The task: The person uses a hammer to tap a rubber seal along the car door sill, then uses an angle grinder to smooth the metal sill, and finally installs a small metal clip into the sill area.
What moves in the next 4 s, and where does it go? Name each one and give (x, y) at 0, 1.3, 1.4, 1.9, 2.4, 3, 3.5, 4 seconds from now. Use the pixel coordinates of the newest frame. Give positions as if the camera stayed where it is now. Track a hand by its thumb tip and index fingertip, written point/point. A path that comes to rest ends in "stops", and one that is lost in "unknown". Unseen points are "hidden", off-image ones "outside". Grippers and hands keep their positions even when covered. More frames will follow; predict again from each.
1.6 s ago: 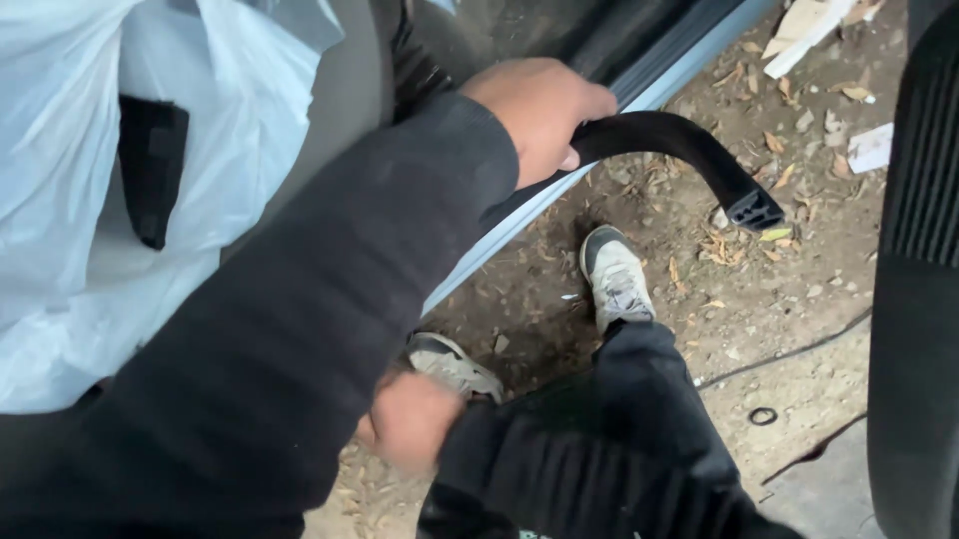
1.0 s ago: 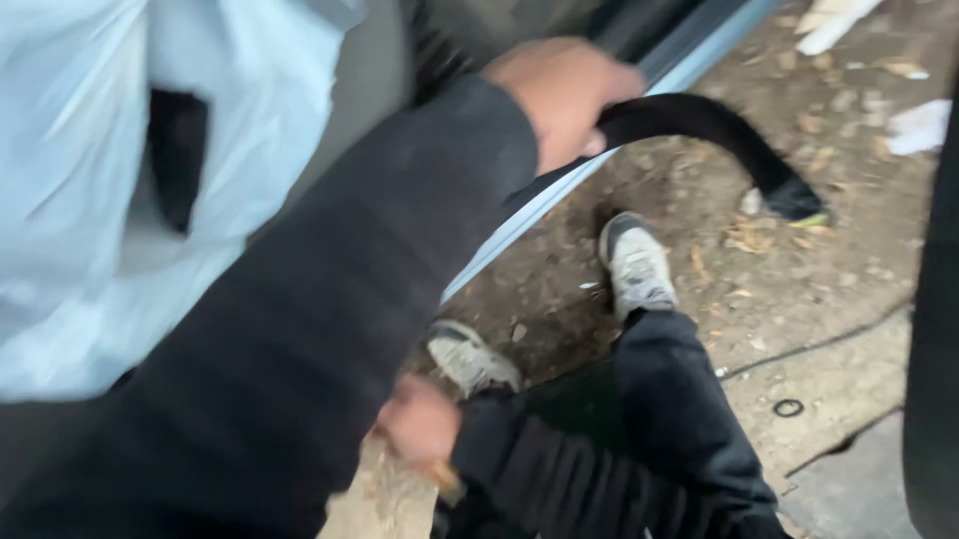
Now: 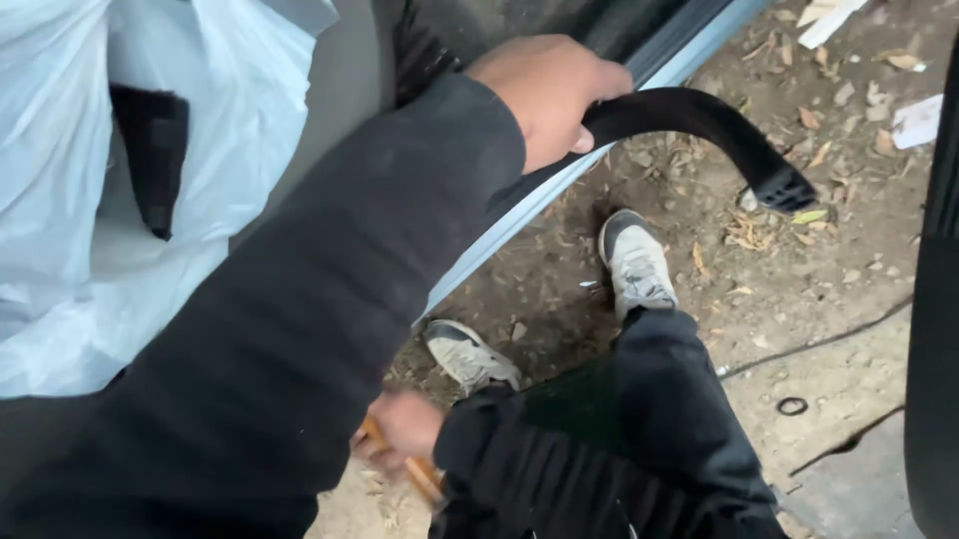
black rubber door seal: (677, 109) (639, 105) (615, 114) (635, 90) (623, 109) (572, 160) (427, 204) (427, 204)
hammer with yellow handle: (382, 443) (417, 331) (409, 348) (447, 302) (478, 267) (615, 333) outside outside
left hand: (578, 141)/(607, 93) (553, 139)/(573, 103) (552, 135)/(573, 102) (555, 132)/(583, 89) (558, 141)/(582, 100) (527, 206)/(532, 133) unknown
right hand: (356, 409)/(360, 444) (395, 356)/(431, 340) (404, 365)/(438, 347) (441, 316)/(470, 311) (470, 295)/(495, 286) (614, 372)/(628, 356) outside outside

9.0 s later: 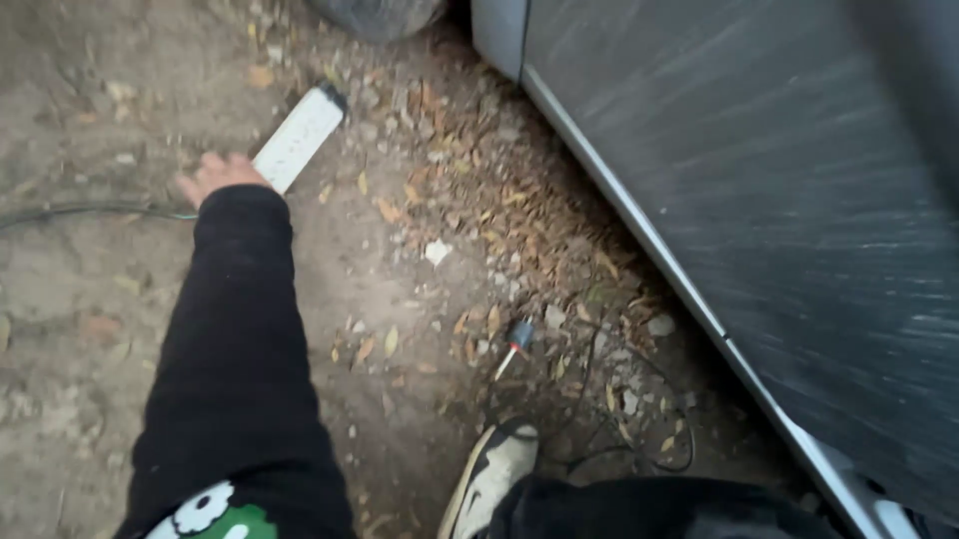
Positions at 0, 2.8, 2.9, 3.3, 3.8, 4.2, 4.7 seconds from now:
white power strip: (297, 141) (385, 361) (385, 361) (385, 361) hidden hidden hidden
black power plug: (520, 337) (350, 323) (350, 324) hidden hidden hidden hidden
left hand: (255, 174)/(235, 160) (356, 334)/(337, 325) (355, 333)/(337, 325) (352, 315)/(344, 314) (421, 244)/(406, 231) outside outside

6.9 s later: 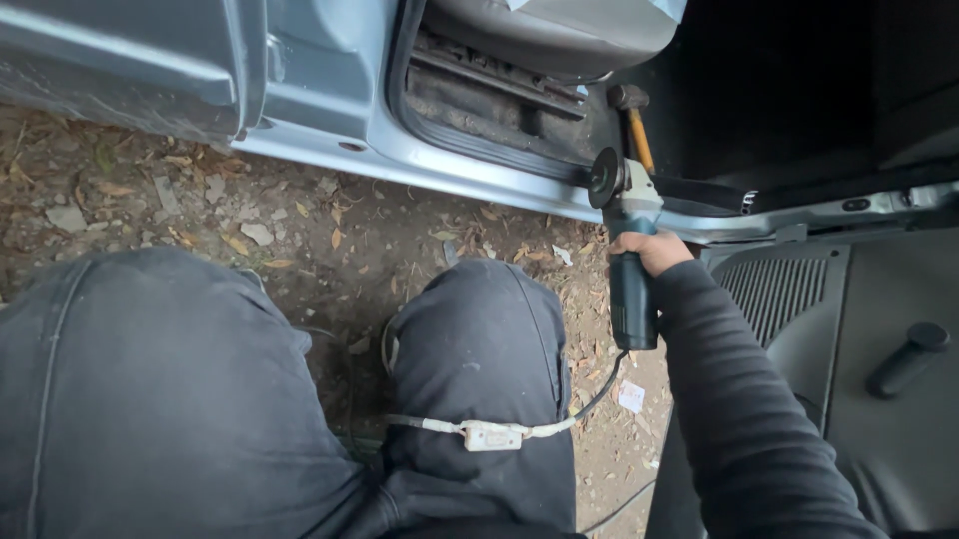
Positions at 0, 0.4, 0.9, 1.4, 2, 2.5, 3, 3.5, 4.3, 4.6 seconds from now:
left hand: outside/(256, 480) (374, 511)/(361, 489) (386, 503)/(376, 477) (385, 493)/(377, 472) (385, 498)/(378, 477) stops

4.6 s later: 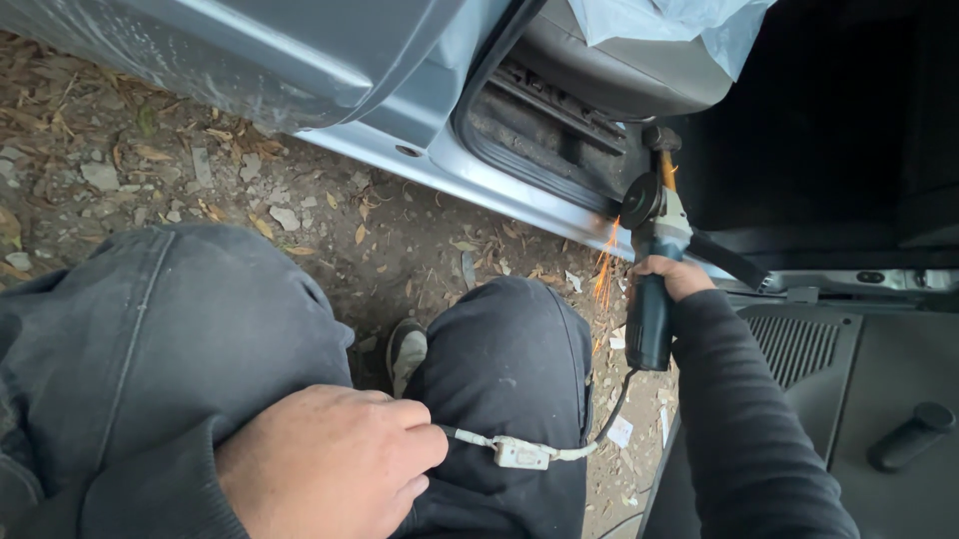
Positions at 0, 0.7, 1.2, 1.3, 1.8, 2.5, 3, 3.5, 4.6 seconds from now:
black rubber door seal: (719, 255) (719, 255) (719, 255) (719, 255) (719, 255) (719, 255) (719, 255) (719, 255) (736, 197)
blue angle grinder: (653, 269) (649, 272) (648, 285) (648, 284) (650, 273) (650, 278) (651, 288) (673, 334) (665, 380)
left hand: (412, 494)/(407, 476) (410, 502)/(400, 484) (411, 507)/(402, 487) (411, 508)/(402, 488) (414, 503)/(408, 485) (414, 504)/(406, 486) (414, 505)/(404, 489) (396, 418)/(398, 400) (690, 204)/(704, 199)
right hand: (642, 267)/(636, 269) (639, 271)/(637, 272) (634, 283)/(633, 285) (634, 282)/(632, 284) (639, 271)/(635, 274) (640, 276)/(636, 280) (638, 287)/(636, 288) (665, 335)/(654, 328) (655, 391)/(643, 378)

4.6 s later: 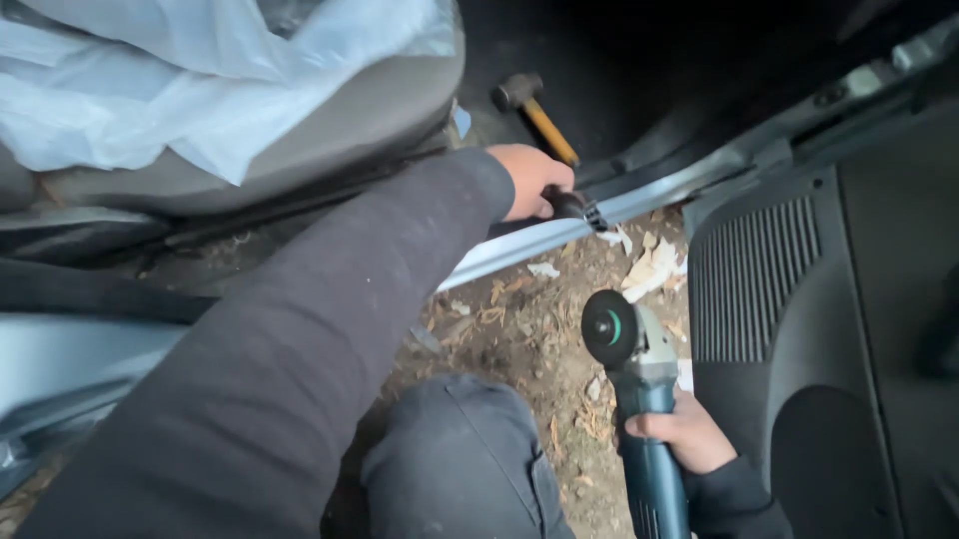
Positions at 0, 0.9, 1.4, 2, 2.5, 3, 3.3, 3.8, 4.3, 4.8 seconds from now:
black rubber door seal: (566, 204) (572, 222) (574, 238) (578, 234) (608, 252) (598, 245) (588, 245) stops
blue angle grinder: (644, 404) (542, 343) (529, 341) (501, 294) (508, 290) (505, 293) (501, 282) (493, 277) stops
left hand: (546, 219)/(559, 200) (560, 242)/(578, 217) (559, 242)/(568, 225) (557, 248)/(572, 227) (586, 232)/(588, 211) (588, 222)/(589, 201) (590, 233)/(590, 210) (585, 235)/(585, 213) (587, 235)/(588, 214) (588, 225)/(588, 205)
right hand: (635, 429)/(625, 410) (519, 350)/(532, 327) (501, 339)/(530, 312) (480, 325)/(524, 301) (493, 326)/(526, 306) (492, 330)/(528, 308) (485, 317)/(523, 296) (479, 313)/(518, 290) stops

